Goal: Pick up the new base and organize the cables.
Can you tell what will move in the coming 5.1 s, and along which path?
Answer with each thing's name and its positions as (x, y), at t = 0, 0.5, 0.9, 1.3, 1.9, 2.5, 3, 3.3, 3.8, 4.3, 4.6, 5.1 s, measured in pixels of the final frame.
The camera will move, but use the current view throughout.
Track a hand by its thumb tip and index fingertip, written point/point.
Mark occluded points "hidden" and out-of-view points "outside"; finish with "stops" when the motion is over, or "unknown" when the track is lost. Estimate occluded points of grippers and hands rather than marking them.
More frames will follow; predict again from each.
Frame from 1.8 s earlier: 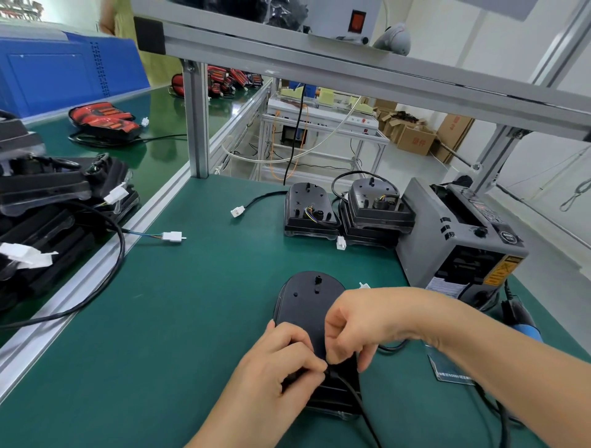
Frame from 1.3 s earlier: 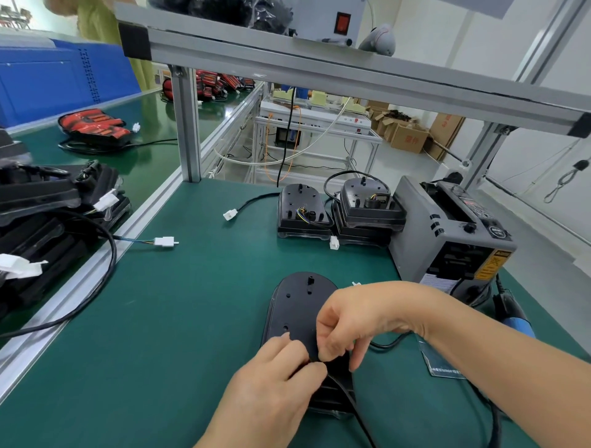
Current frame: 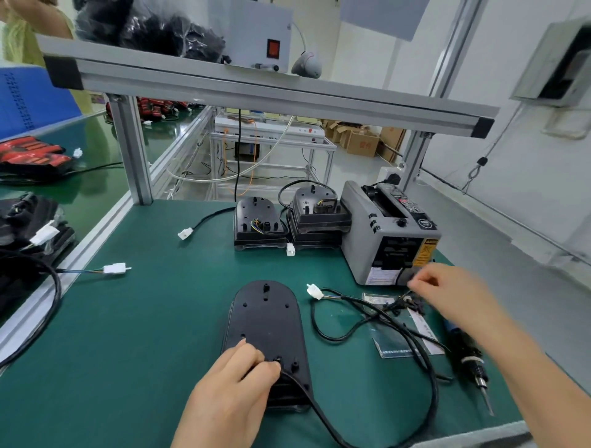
blue and black electric screwdriver: (459, 337) (458, 324) (492, 304) (423, 269) (319, 237) (296, 237) (285, 240) (282, 246) (273, 245) (363, 243) (464, 283) (466, 316)
left hand: (259, 365)/(267, 373) (259, 370)/(267, 373) (258, 383)/(266, 381) (256, 383)/(264, 383) (248, 382)/(265, 377) (249, 377)/(266, 372) (248, 378)/(266, 373) (247, 378)/(264, 374) (253, 380)/(265, 378) (270, 389)/(280, 373) (271, 391)/(282, 366) (271, 395)/(287, 364)
right hand: (406, 279)/(412, 289) (433, 319)/(459, 323) (470, 284)/(460, 306) (424, 236)/(405, 248) (308, 216)/(306, 209) (282, 220)/(279, 211) (276, 228)/(262, 217) (271, 238)/(260, 226) (257, 238)/(249, 220) (348, 224)/(348, 224) (445, 261)/(451, 263) (443, 301)/(473, 300)

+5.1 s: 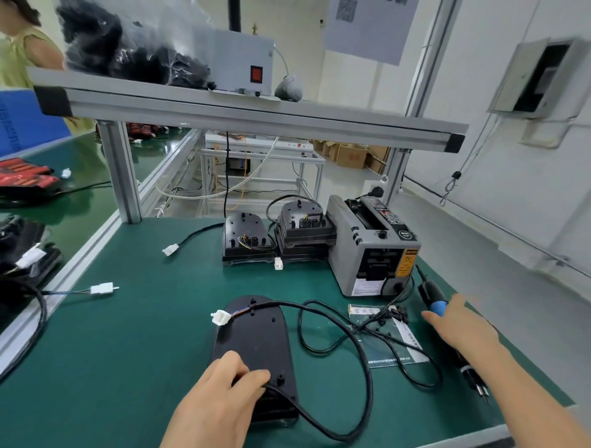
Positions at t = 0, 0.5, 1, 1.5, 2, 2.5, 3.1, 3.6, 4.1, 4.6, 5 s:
small piece of black tape: hidden hidden hidden hidden hidden hidden hidden hidden hidden (382, 262) (341, 288)
left hand: (257, 409)/(271, 378) (268, 435)/(273, 387) (265, 419)/(275, 377) (266, 425)/(273, 378) (275, 433)/(276, 383) (271, 431)/(281, 388) (265, 412)/(273, 374) (273, 386)/(273, 376) (264, 384)/(274, 374) (265, 421)/(275, 386) (265, 365)/(270, 363)
right hand: (425, 309)/(454, 307) (419, 308)/(442, 306) (426, 313)/(446, 299) (388, 265)/(393, 272) (382, 262)/(384, 267) (383, 263)/(387, 265) (385, 272)/(389, 272) (385, 261)/(381, 265) (384, 262)/(390, 266) (385, 263)/(389, 267) (342, 285)/(347, 293)

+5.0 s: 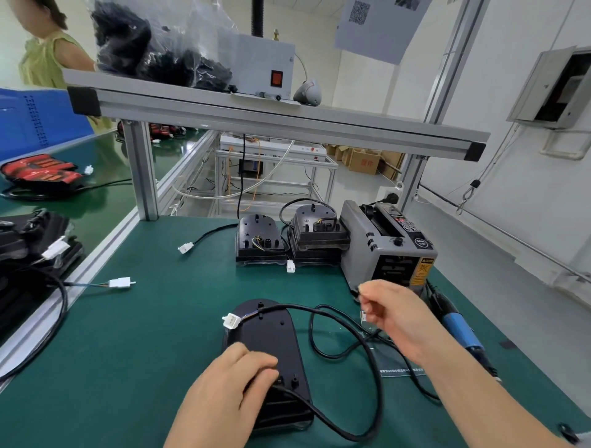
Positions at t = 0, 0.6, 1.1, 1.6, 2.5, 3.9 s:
small piece of black tape: (355, 294) (254, 334) (247, 340) (240, 350) (240, 353) (241, 355)
left hand: (278, 367)/(282, 366) (251, 338)/(250, 348) (221, 350)/(231, 340) (226, 352)/(232, 330) (227, 354)/(233, 333) (226, 355)/(235, 346)
right hand: (356, 291)/(361, 299) (252, 328)/(260, 334) (242, 335)/(252, 340) (238, 342)/(245, 349) (241, 345)/(249, 357) (244, 340)/(249, 342)

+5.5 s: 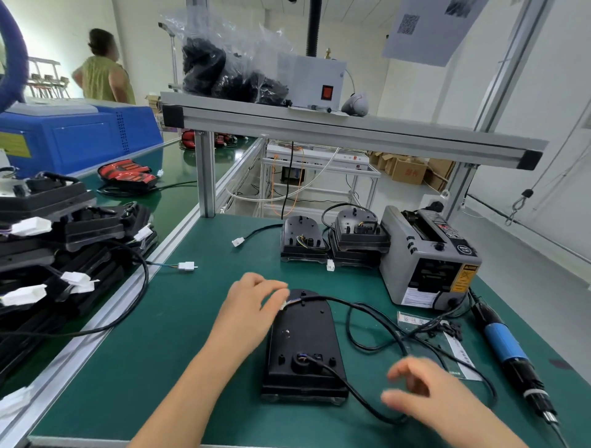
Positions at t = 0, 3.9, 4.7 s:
black plastic base with cable and white connector: (304, 344) hidden (117, 187)

